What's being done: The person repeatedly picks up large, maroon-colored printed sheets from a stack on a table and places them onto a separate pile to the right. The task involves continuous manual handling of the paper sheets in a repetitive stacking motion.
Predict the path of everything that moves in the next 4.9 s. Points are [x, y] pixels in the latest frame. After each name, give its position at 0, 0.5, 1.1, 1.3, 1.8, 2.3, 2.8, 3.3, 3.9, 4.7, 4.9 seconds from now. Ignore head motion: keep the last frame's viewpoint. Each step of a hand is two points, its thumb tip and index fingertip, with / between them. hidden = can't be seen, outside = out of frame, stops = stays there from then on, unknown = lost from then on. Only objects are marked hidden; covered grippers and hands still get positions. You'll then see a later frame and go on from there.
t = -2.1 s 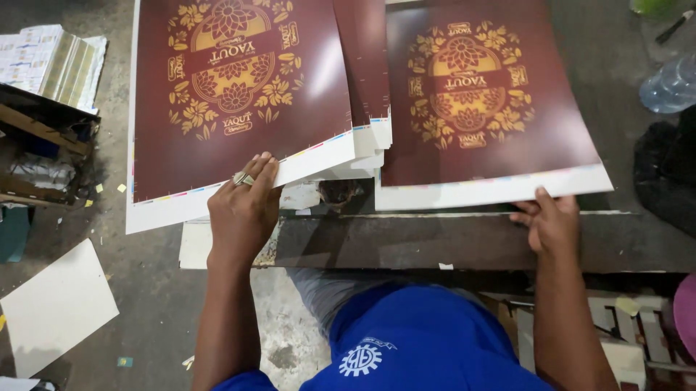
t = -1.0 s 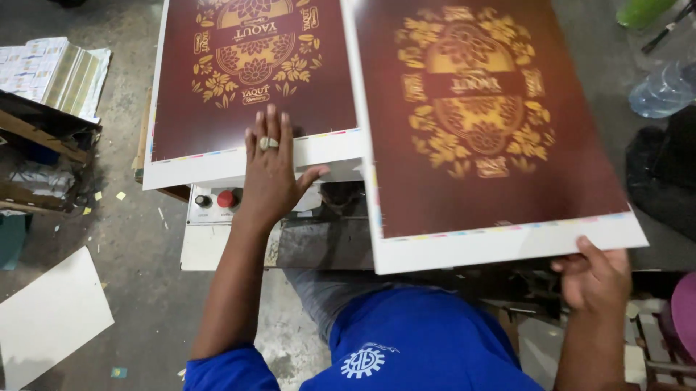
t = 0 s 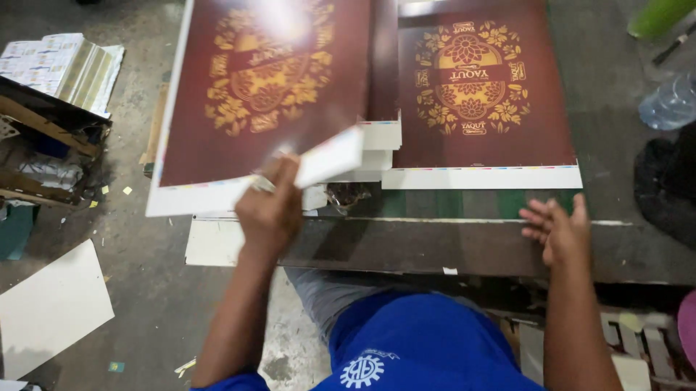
maroon printed sheet: [270, 54] [390, 78] [522, 145] [498, 156] [470, 115] [495, 83] [495, 83] [495, 83] hidden hidden hidden
maroon printed sheet: hidden [246, 87] [246, 87] [275, 89] [278, 56] [346, 95] [500, 112] [501, 157] [467, 103] [478, 42] [483, 18]
maroon printed sheet: hidden hidden hidden hidden hidden [210, 86] [210, 86] [289, 51] [286, 46] [455, 103] [507, 134]
left hand: [294, 182]/[297, 159] [440, 252]/[428, 206] [306, 155]/[301, 131] [301, 147]/[292, 135] [299, 172]/[297, 156] [410, 243]/[410, 213] [342, 185]/[313, 137] [312, 156]/[305, 140] [296, 160]/[298, 142] [343, 180]/[329, 146] [331, 183]/[311, 145]
right hand: [546, 200]/[563, 191] [502, 222]/[504, 202] [614, 291]/[618, 277] [588, 294]/[596, 284] [551, 224]/[551, 214] [457, 243]/[452, 217] [591, 270]/[598, 260] [580, 291]/[588, 282] [539, 216]/[543, 206] [575, 252]/[583, 230] [611, 289]/[624, 272]

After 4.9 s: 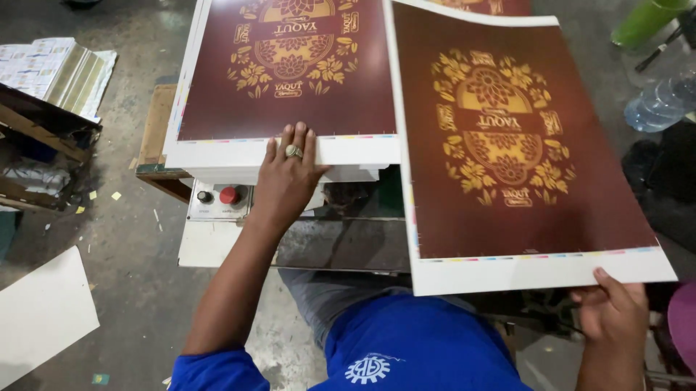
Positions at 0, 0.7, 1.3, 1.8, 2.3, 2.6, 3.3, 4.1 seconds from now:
maroon printed sheet: [500, 122] [468, 116] [483, 77] [483, 77] [483, 77] hidden hidden hidden
maroon printed sheet: [296, 30] [294, 24] [340, 58] [454, 84] [497, 161] [474, 133] [496, 82] [496, 82]
maroon printed sheet: hidden hidden [205, 62] [205, 62] [293, 29] [297, 30] [341, 59] [505, 148]
left hand: [329, 171]/[309, 132] [305, 164]/[297, 139] [399, 202]/[393, 175] [333, 165]/[320, 133] [295, 126]/[291, 123] [319, 165]/[312, 147] [384, 209]/[378, 184] [322, 165]/[297, 125]
right hand: [598, 272]/[610, 256] [544, 232]/[553, 218] [482, 227]/[481, 207] [567, 236]/[574, 225] [590, 298]/[597, 286] [544, 257]/[554, 243] [486, 234]/[487, 209] [580, 272]/[583, 257]

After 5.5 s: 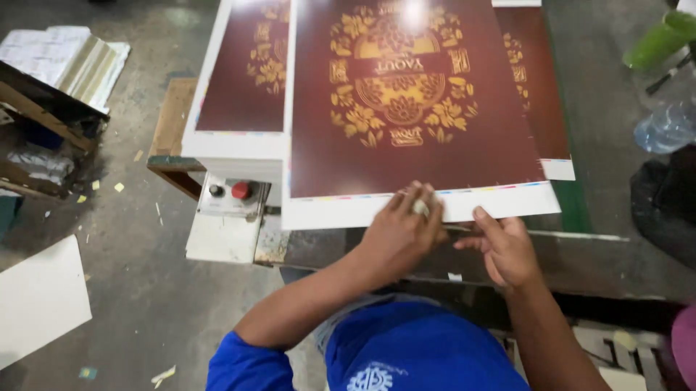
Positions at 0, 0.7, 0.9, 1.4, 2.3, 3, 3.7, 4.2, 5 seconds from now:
maroon printed sheet: [399, 65] [509, 144] [505, 167] [490, 125] [529, 45] hidden hidden hidden hidden
maroon printed sheet: [252, 54] [252, 54] [315, 37] [326, 26] [418, 54] [514, 141] [535, 79] [535, 79] hidden
maroon printed sheet: hidden hidden hidden hidden [258, 50] [324, 45] [314, 29] [394, 97] [494, 154]
maroon printed sheet: hidden hidden hidden hidden hidden hidden hidden [247, 70] [306, 30]
left hand: [437, 227]/[432, 193] [341, 170]/[320, 132] [333, 149]/[318, 130] [328, 156]/[321, 130] [448, 244]/[441, 201] [320, 139]/[327, 126] [307, 143]/[311, 118] [422, 238]/[422, 196] [308, 152]/[314, 133]
right hand: [482, 216]/[474, 202] [598, 295]/[605, 286] [586, 297]/[593, 289] [550, 254]/[559, 239] [478, 213]/[474, 203] [568, 295]/[577, 284] [535, 228]/[542, 215] [497, 227]/[497, 208] [573, 285]/[582, 272]

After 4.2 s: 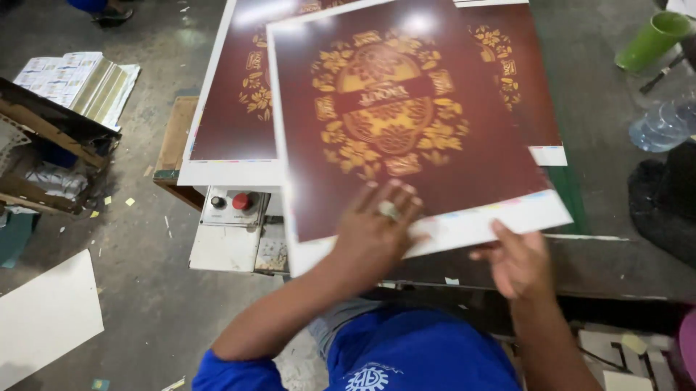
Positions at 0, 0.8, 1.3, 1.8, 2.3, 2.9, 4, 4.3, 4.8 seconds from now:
maroon printed sheet: [383, 98] [492, 152] [480, 118] [497, 64] hidden hidden hidden hidden hidden
maroon printed sheet: [241, 76] [298, 35] [306, 43] [366, 79] [472, 117] [491, 152] [497, 63] hidden hidden
maroon printed sheet: hidden hidden hidden [234, 61] [234, 61] [295, 39] [371, 86] [445, 105] [497, 155]
maroon printed sheet: hidden hidden hidden hidden hidden hidden [232, 74] [232, 74] [292, 49]
left hand: [418, 236]/[416, 195] [306, 154]/[311, 135] [301, 148]/[305, 131] [417, 234]/[420, 200] [341, 182]/[324, 140] [321, 166]/[314, 140] [442, 252]/[435, 206] [363, 191]/[353, 163] [312, 145]/[313, 130]
right hand: [496, 224]/[496, 206] [579, 282]/[588, 269] [555, 232]/[560, 224] [474, 234]/[470, 214] [590, 272]/[594, 263] [593, 288]/[602, 277] [471, 229]/[470, 209] [573, 249]/[576, 237] [602, 299]/[608, 292]

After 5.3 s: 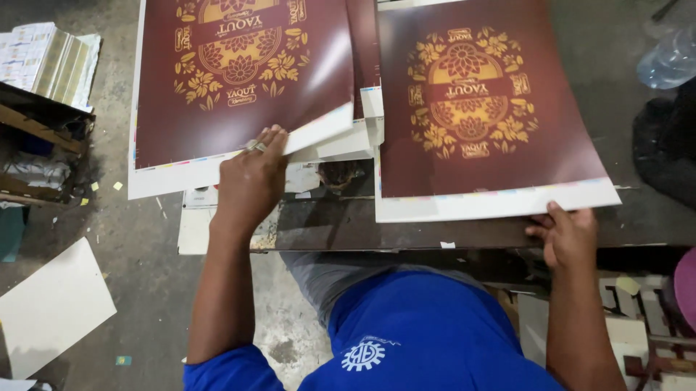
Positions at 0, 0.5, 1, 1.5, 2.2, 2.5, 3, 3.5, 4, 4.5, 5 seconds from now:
maroon printed sheet: [468, 89] [467, 44] hidden hidden hidden hidden hidden hidden hidden hidden hidden
maroon printed sheet: [239, 29] [303, 52] [437, 78] [491, 116] [463, 74] [456, 44] [456, 44] [456, 44] hidden hidden hidden
maroon printed sheet: hidden [165, 76] [165, 76] [218, 32] [211, 41] [283, 59] [437, 74] [496, 134] [472, 104] [454, 48] [454, 48]
maroon printed sheet: hidden hidden hidden hidden [236, 33] [236, 33] [236, 33] [236, 33] [273, 47] [256, 43] [377, 81]
left hand: [280, 155]/[280, 131] [377, 190]/[372, 161] [332, 177]/[317, 148] [286, 138]/[281, 125] [275, 153]/[273, 127] [385, 198]/[384, 167] [324, 164]/[308, 126] [294, 133]/[286, 114] [292, 142]/[297, 129] [302, 167]/[303, 153] [389, 212]/[385, 189]
right hand: [553, 205]/[561, 191] [480, 209]/[477, 184] [580, 218]/[584, 206] [610, 260]/[617, 249] [558, 204]/[562, 190] [476, 211]/[472, 189] [584, 227]/[590, 214] [626, 261]/[631, 251] [567, 222]/[576, 207] [529, 197]/[531, 182] [513, 202]/[515, 186]

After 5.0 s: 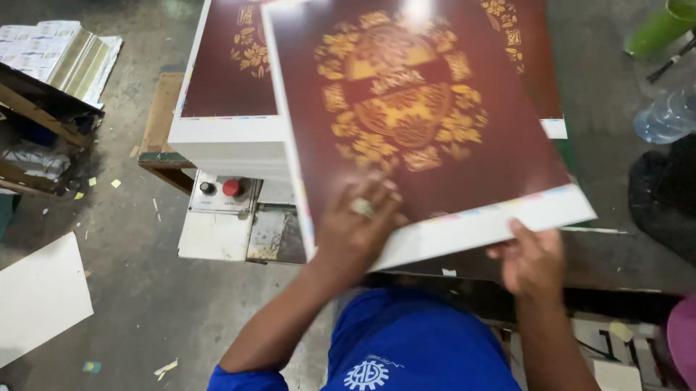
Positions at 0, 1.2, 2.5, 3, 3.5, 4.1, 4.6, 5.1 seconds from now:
maroon printed sheet: [399, 85] [483, 104] hidden hidden hidden hidden hidden hidden
maroon printed sheet: [234, 49] [298, 12] [494, 99] [502, 153] [480, 78] [523, 34] hidden hidden
maroon printed sheet: hidden hidden [288, 57] [298, 50] [299, 22] [379, 76] [504, 117] [490, 130]
maroon printed sheet: hidden hidden hidden hidden hidden [232, 39] [232, 39] [305, 17]
left hand: [394, 217]/[392, 194] [311, 135]/[314, 120] [355, 173]/[368, 148] [322, 126]/[315, 109] [319, 137]/[314, 125] [434, 253]/[427, 215] [351, 155]/[317, 110] [331, 131]/[321, 122]
right hand: [514, 221]/[516, 205] [556, 213]/[563, 202] [568, 263]/[582, 248] [586, 275]/[597, 261] [546, 172]/[544, 166] [460, 224]/[454, 208] [579, 274]/[586, 260] [554, 256]/[563, 243]

